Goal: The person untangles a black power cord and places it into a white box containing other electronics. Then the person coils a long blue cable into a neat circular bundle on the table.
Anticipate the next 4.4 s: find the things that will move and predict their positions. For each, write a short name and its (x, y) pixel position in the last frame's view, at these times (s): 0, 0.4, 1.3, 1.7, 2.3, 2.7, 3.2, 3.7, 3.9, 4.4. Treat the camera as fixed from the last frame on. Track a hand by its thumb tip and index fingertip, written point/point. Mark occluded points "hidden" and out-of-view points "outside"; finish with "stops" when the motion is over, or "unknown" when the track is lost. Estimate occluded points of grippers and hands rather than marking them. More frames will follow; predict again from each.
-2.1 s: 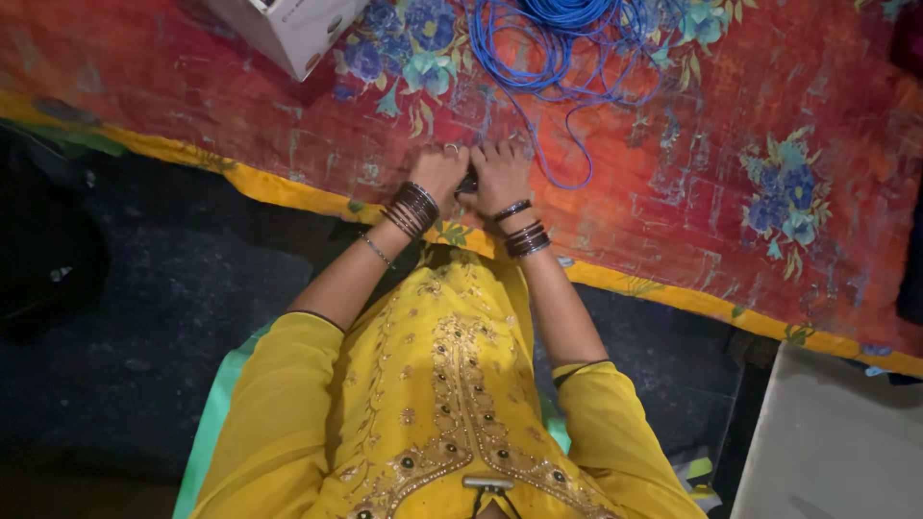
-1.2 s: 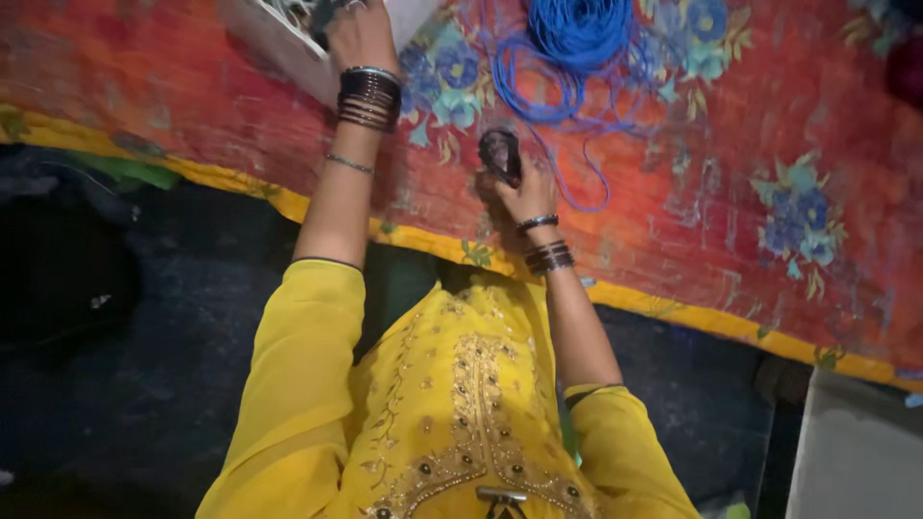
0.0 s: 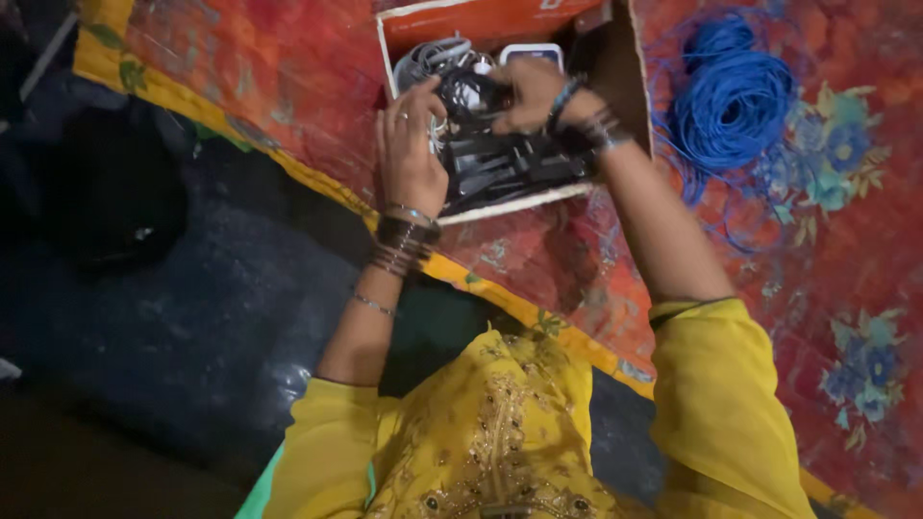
white cardboard box with orange interior: (512, 101) (501, 99) (507, 105) (506, 123) (502, 120) (500, 120) (497, 116) stops
bundled black power cord with red part: (476, 97) (502, 100) (493, 101) (457, 133) (460, 124) (464, 115) (466, 93) (459, 107) (456, 112) (471, 125)
left hand: (422, 143)/(436, 95) (406, 148)/(424, 105) (405, 156)/(422, 116) (411, 163)/(411, 112) (414, 163)/(415, 106) (404, 158)/(408, 100) stops
right hand: (499, 128)/(492, 93) (497, 143)/(501, 129) (478, 114)/(467, 113) (465, 161)/(455, 169) (435, 158)/(426, 133) (423, 154)/(423, 126) (423, 145)/(422, 130) (427, 130)/(420, 117) (486, 112)/(481, 97) (502, 149)/(490, 110)

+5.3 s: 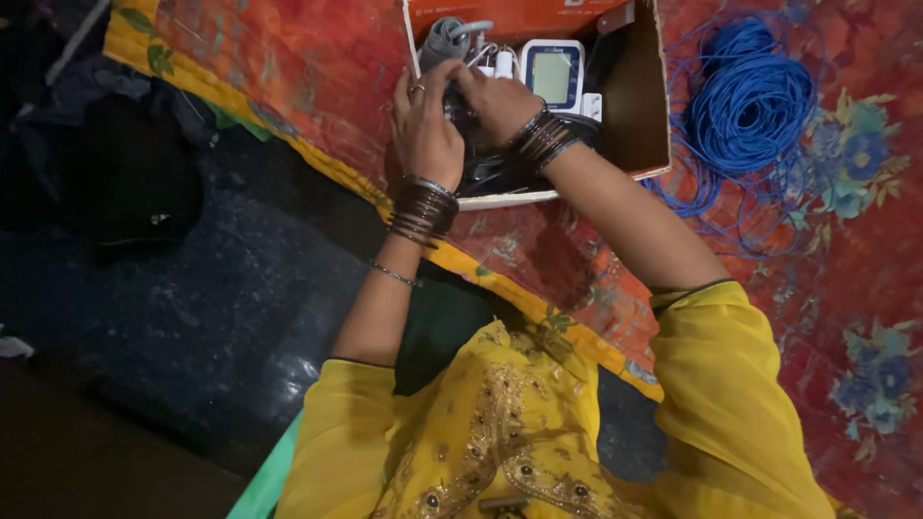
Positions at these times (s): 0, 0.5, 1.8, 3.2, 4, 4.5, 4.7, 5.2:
white cardboard box with orange interior: (537, 84) (535, 81) (540, 82) (541, 85) (524, 89) (479, 55) (465, 41) (464, 45)
bundled black power cord with red part: (460, 104) (460, 104) hidden (491, 110) (448, 60) stops
left hand: (440, 116)/(453, 66) (439, 113)/(452, 61) (443, 120)/(457, 62) (444, 122)/(463, 67) (428, 121)/(445, 93) (447, 120)/(461, 119) (448, 125)/(461, 106) (455, 102)/(470, 95)
right hand: (471, 123)/(462, 70) (472, 116)/(457, 77) (457, 122)/(443, 104) (517, 102)/(506, 90) (602, 151)/(630, 106) (530, 103)/(601, 62) (532, 86)/(582, 44) (549, 112)/(574, 77)

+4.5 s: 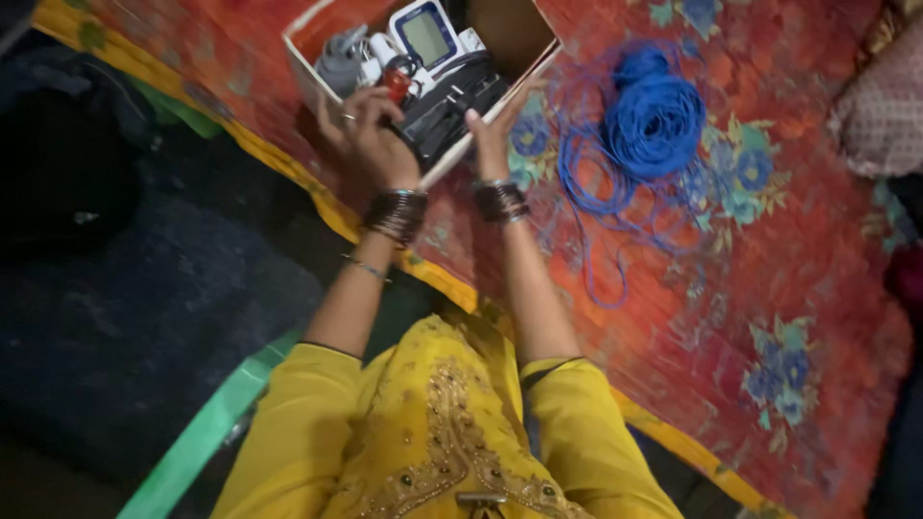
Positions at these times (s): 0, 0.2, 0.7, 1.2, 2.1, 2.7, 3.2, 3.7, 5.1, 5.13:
white cardboard box with orange interior: (421, 69) (410, 58) (407, 59) (378, 48) stops
long blue cable coil: (653, 124) (653, 124) (653, 124) (653, 124) (658, 130) (639, 155) (630, 215) (685, 280) (738, 352) (739, 351)
left hand: (383, 118)/(396, 116) (385, 122)/(395, 104) (390, 102)/(403, 94) (561, 217)/(576, 195) (554, 225)/(549, 179) (551, 226)/(542, 182) (549, 211)/(551, 179) (542, 207)/(556, 186) (650, 211)/(658, 157) (653, 221)/(665, 164)
right hand: (468, 112)/(530, 76) (470, 97)/(514, 62) (484, 120)/(507, 90) (587, 227)/(625, 208) (594, 135)/(655, 128) (585, 178)/(633, 163) (585, 250)/(621, 233) (687, 305)/(681, 285) (743, 369)/(734, 347) (740, 368)/(731, 346)

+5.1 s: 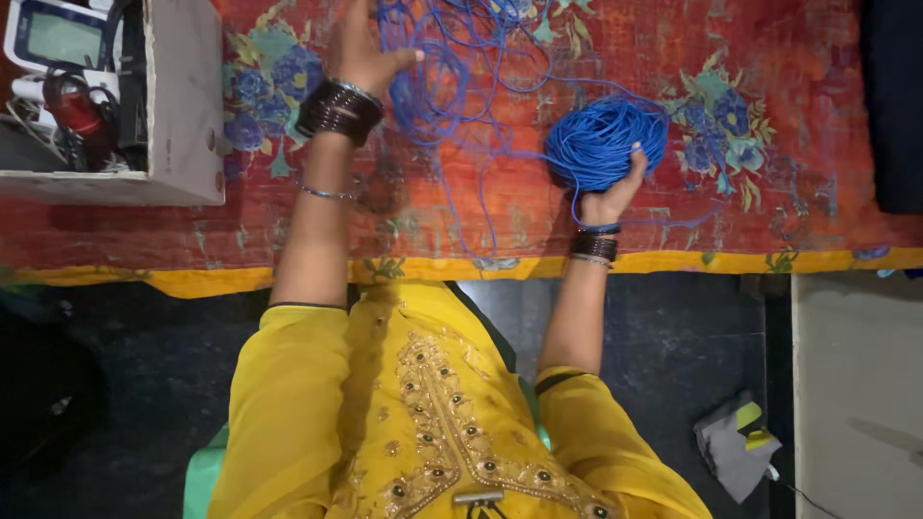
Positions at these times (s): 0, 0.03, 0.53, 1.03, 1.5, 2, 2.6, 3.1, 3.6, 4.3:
long blue cable coil: (606, 141) (606, 141) (622, 121) (566, 122) (584, 111) (574, 116) (571, 119) (607, 105) (721, 9) (350, 125)
left hand: (414, 68)/(380, 3) (423, 77)/(389, 7) (426, 136)/(410, 82) (475, 233)/(476, 196) (367, 84)/(376, 68) (425, 20)/outside (474, 63)/outside (398, 146)/(364, 109) (492, 151)/(471, 114) (487, 237)/(487, 216)
right hand: (640, 147)/(627, 129) (637, 147)/(624, 129) (611, 121)/(627, 111) (524, 148)/(567, 123) (551, 139)/(585, 123) (531, 145)/(571, 134) (523, 139)/(570, 127) (563, 117)/(607, 110) (650, 61)/(765, 4) (378, 172)/(357, 132)

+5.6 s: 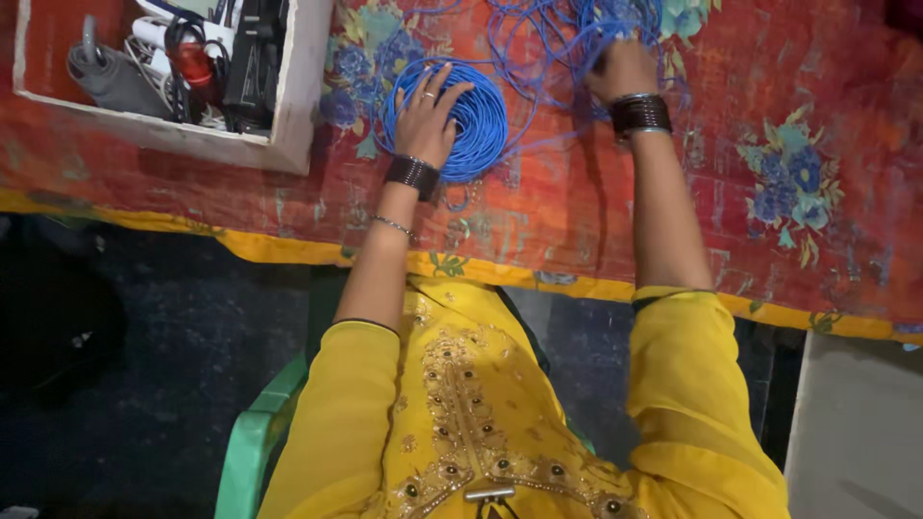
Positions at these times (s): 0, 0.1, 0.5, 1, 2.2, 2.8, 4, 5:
long blue cable coil: (448, 120) (450, 121) (447, 122) (449, 122) (452, 128) (455, 133) stops
left hand: (449, 123)/(468, 86) (446, 123)/(466, 87) (437, 125)/(463, 88) (451, 116)/(439, 62) (475, 116)/(445, 60) (463, 95)/(441, 69) (429, 86)/(424, 71) (491, 167)/(466, 99)
right hand: (591, 72)/(601, 68) (583, 104)/(588, 101) (532, 103)/(538, 79) (534, 132)/(533, 132) (589, 111)/(585, 122) (601, 147)/(598, 146) (520, 223)/(521, 213) (461, 218)/(448, 211)

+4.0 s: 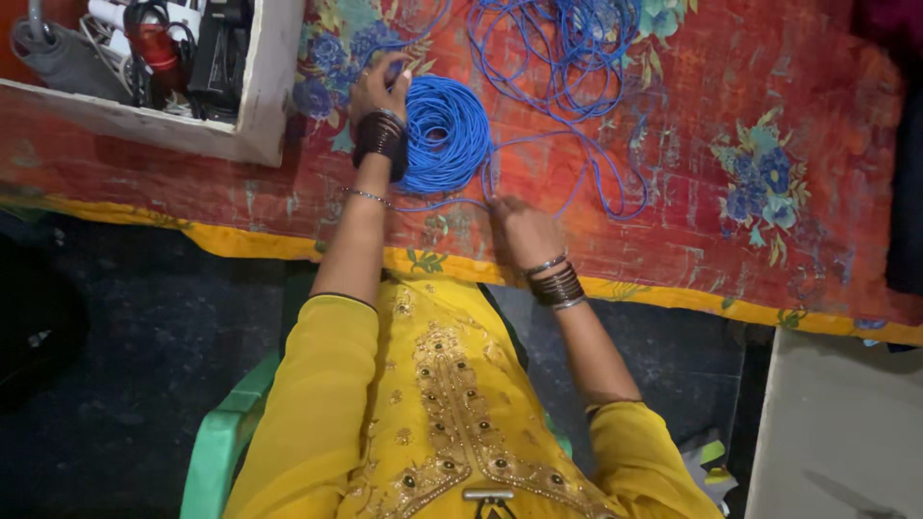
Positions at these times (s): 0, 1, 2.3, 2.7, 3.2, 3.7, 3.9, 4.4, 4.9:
left hand: (407, 75)/(402, 60) (469, 160)/(445, 90) (398, 128)/(430, 107) (397, 129)/(417, 111) (409, 121)/(410, 104) (413, 121)/(412, 97) (413, 122)/(412, 98) (409, 121)/(407, 96) (397, 105)/(396, 85)
right hand: (497, 217)/(499, 208) (436, 210)/(424, 203) (486, 89)/(497, 87) (555, 103)/(567, 100) (515, 142)/(517, 129) (588, 150)/(580, 157) (624, 121)/(604, 114) (446, 121)/(457, 82) (402, 137)/(410, 95)

